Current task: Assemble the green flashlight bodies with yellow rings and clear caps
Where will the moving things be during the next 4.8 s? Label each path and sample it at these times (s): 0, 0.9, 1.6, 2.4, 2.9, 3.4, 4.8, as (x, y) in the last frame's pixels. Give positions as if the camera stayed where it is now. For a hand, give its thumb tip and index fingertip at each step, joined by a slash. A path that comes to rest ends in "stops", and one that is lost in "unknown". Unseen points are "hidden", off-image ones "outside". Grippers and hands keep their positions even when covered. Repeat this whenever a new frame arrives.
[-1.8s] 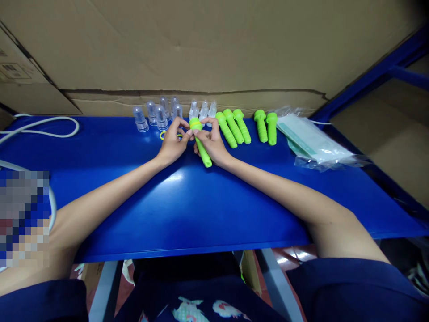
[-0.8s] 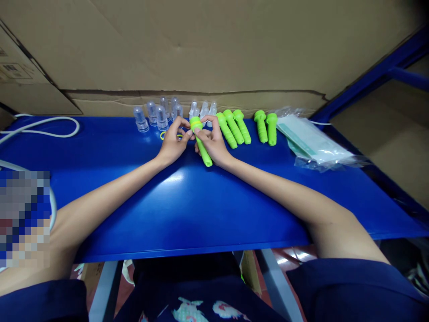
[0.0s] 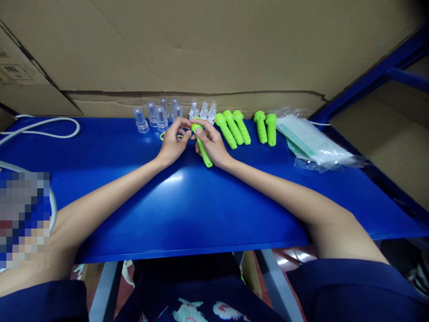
green flashlight body: (202, 147) (228, 119) (252, 119) (211, 144) (209, 146) (209, 148) (206, 151)
yellow ring: (196, 128) (221, 99) (240, 101) (203, 129) (201, 129) (199, 128) (202, 131)
left hand: (192, 132)/(191, 127) (187, 134)/(188, 124) (186, 135)/(189, 126) (195, 128)/(196, 129) (199, 127)/(196, 130) (200, 129)/(196, 127) (200, 134)/(197, 133)
right hand: (194, 127)/(190, 123) (216, 118)/(223, 89) (238, 111)/(236, 108) (202, 117)/(200, 126) (196, 117)/(199, 132) (195, 120)/(197, 131) (201, 122)/(188, 137)

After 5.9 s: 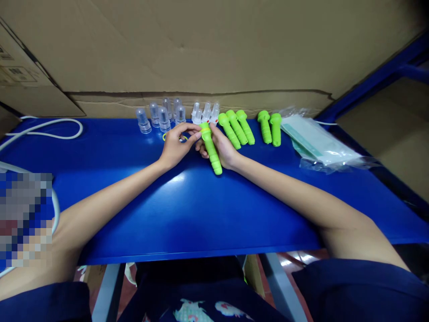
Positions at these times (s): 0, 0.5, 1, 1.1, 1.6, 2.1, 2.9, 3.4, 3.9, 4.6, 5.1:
green flashlight body: (211, 149) (212, 150) (222, 131) (234, 121) (264, 121) (257, 126) stops
green flashlight body: (265, 126) (265, 126) (265, 126) (265, 126) (265, 126) (265, 126) (265, 126) (266, 126) (273, 119) (211, 140) (207, 145)
yellow ring: (206, 131) (206, 131) (218, 109) (224, 101) (258, 105) (253, 111) (251, 114) stops
yellow ring: hidden hidden hidden hidden hidden hidden hidden hidden hidden (185, 124) (193, 129)
left hand: (200, 134)/(201, 131) (200, 134)/(203, 132) (203, 132)/(206, 126) (201, 130)/(203, 125) (202, 132)/(204, 130) (198, 135)/(204, 132) (186, 142)/(193, 137) (187, 142)/(194, 139) (188, 135)/(188, 135) (183, 118)/(182, 122) (194, 125)/(191, 129)
right hand: (209, 116)/(195, 135) (206, 117)/(196, 137) (222, 99)/(214, 121) (224, 102)/(223, 112) (251, 109)/(257, 115) (250, 116)/(256, 113) (260, 115)/(269, 110) (259, 121)/(266, 110) (257, 111)/(266, 100) (203, 139)/(195, 123) (199, 146)/(191, 136)

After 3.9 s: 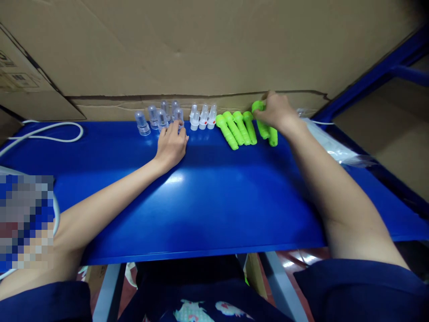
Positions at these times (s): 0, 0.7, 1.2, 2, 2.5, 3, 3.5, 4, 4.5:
green flashlight body: (261, 121) (207, 142) (204, 147) (206, 143) (211, 145) stops
yellow ring: hidden (183, 126) (190, 131) (189, 130) (192, 133) (194, 131) (196, 127) stops
left hand: (186, 136)/(186, 136) (181, 120)/(180, 124) (192, 127)/(189, 131) (196, 132)/(187, 130) (199, 137)/(188, 135) (200, 134)/(189, 134) (200, 136)/(194, 127) (197, 132)/(196, 127) (197, 132)/(194, 130)
right hand: (254, 113)/(263, 102) (201, 140)/(193, 125) (197, 147)/(189, 138) (198, 142)/(193, 129) (195, 148)/(190, 127) (195, 147)/(193, 127) (195, 143)/(196, 122) (196, 143)/(196, 124) (195, 145)/(194, 125)

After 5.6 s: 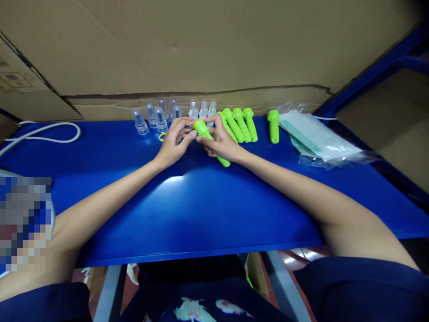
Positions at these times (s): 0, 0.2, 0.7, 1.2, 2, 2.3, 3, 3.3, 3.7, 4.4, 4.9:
left hand: (196, 133)/(196, 126) (196, 134)/(196, 127) (199, 134)/(198, 128) (200, 136)/(199, 128) (205, 142)/(207, 128) (202, 136)/(205, 124) (200, 137)/(204, 125) (201, 138)/(204, 125) (200, 137)/(203, 125) (202, 139)/(204, 129) (201, 139)/(203, 131)
right hand: (193, 140)/(202, 125) (193, 140)/(204, 125) (192, 141)/(203, 127) (192, 140)/(203, 127) (194, 133)/(206, 125) (192, 137)/(201, 121) (194, 138)/(201, 126) (194, 137)/(203, 127) (192, 138)/(208, 129) (192, 135)/(210, 131) (191, 135)/(206, 132)

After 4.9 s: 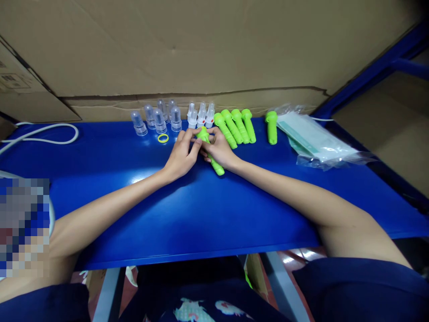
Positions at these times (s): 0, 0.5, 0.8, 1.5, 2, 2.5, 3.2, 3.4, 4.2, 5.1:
left hand: (200, 140)/(202, 132) (205, 142)/(203, 133) (206, 143)/(203, 133) (203, 144)/(204, 130) (204, 147)/(204, 133) (206, 150)/(206, 133) (202, 145)/(207, 133) (202, 147)/(208, 133) (203, 148)/(208, 128) (198, 144)/(199, 130)
right hand: (190, 137)/(205, 134) (190, 137)/(205, 134) (190, 138)/(205, 133) (192, 135)/(205, 130) (193, 136)/(206, 130) (198, 139)/(204, 121) (196, 137)/(203, 123) (197, 138)/(205, 124) (197, 137)/(206, 125) (191, 140)/(208, 129)

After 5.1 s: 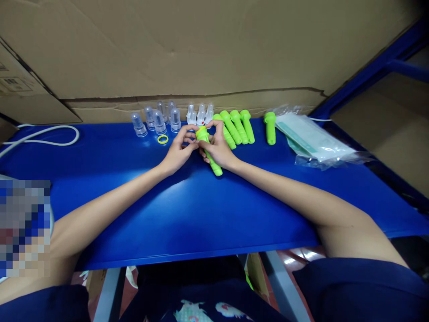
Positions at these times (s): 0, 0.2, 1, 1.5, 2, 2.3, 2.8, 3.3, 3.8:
green flashlight body: (208, 151) (209, 151) (209, 151) (209, 152) (209, 155) (209, 157) (208, 157) (208, 160) (195, 166)
yellow ring: (201, 131) (201, 131) (202, 131) (202, 132) (198, 134) (196, 139) (195, 139) (193, 142) (191, 142)
left hand: (197, 145)/(198, 131) (196, 144)/(198, 131) (197, 148)/(199, 131) (198, 149)/(198, 133) (198, 132)/(194, 130) (202, 131)/(194, 143) (198, 128)/(191, 145) (199, 128)/(190, 147) (195, 124)/(193, 144)
right hand: (191, 141)/(207, 130) (190, 141)/(206, 130) (191, 140)/(207, 131) (191, 141)/(207, 133) (191, 141)/(204, 135) (194, 139)/(200, 135) (196, 131)/(201, 136) (192, 136)/(197, 139) (192, 142)/(196, 141)

